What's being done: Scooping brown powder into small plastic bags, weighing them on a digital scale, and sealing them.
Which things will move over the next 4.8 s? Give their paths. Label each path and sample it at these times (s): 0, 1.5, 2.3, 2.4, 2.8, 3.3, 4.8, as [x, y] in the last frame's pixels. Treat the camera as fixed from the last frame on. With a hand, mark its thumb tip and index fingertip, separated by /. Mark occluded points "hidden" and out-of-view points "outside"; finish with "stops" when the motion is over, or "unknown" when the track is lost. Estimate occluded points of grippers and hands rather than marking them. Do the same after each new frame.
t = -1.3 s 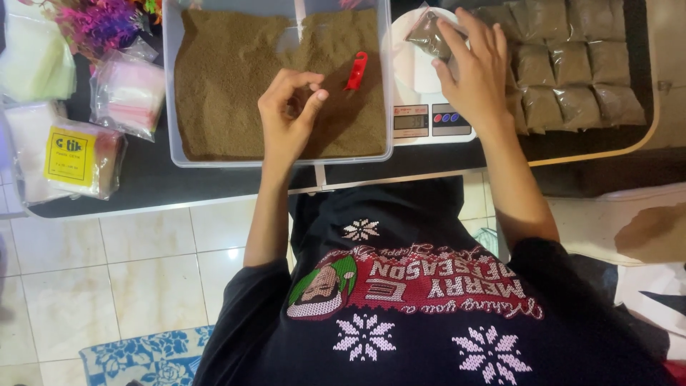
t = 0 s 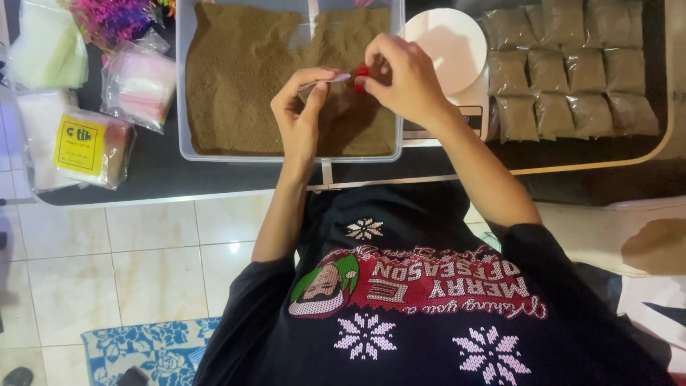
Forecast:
red plastic measuring scoop: [361, 79] [370, 57] [393, 39] [394, 43] [388, 72] hidden [389, 67]
small clear bag of brown powder: [315, 92] [318, 96] [318, 92] [318, 89] [318, 85] [344, 97] [364, 106]
left hand: [324, 82]/[333, 76] [354, 92]/[327, 82] [339, 86]/[325, 82] [332, 84]/[327, 77] [322, 79]/[335, 65] [352, 93]/[353, 77] [363, 99]/[360, 96]
right hand: [363, 80]/[371, 69] [380, 42]/[376, 42] [403, 22]/[398, 23] [401, 31]/[394, 31] [391, 68]/[398, 46] [361, 78]/[367, 83] [365, 90]/[372, 95]

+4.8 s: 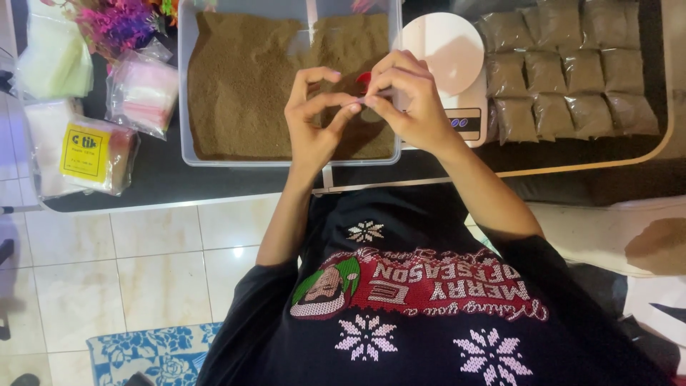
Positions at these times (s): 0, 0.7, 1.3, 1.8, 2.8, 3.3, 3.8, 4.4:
small clear bag of brown powder: [361, 109] [439, 85] [451, 45] [451, 45] [445, 51] [664, 32] [605, 59] [605, 59]
left hand: [360, 103]/[357, 99] [387, 116]/[389, 85] [343, 103]/[342, 91] [400, 209]/[426, 153] [335, 108]/[331, 91] [331, 109]/[335, 103] [349, 119]/[348, 108] [421, 186]/[439, 134]
right hand: [362, 94]/[369, 99] [428, 101]/[444, 92] [448, 54]/[471, 19] [338, 113]/[283, 112] [443, 72]/[450, 49] [636, 54]/[685, 25] [589, 71]/[643, 36] [488, 108]/[421, 55]

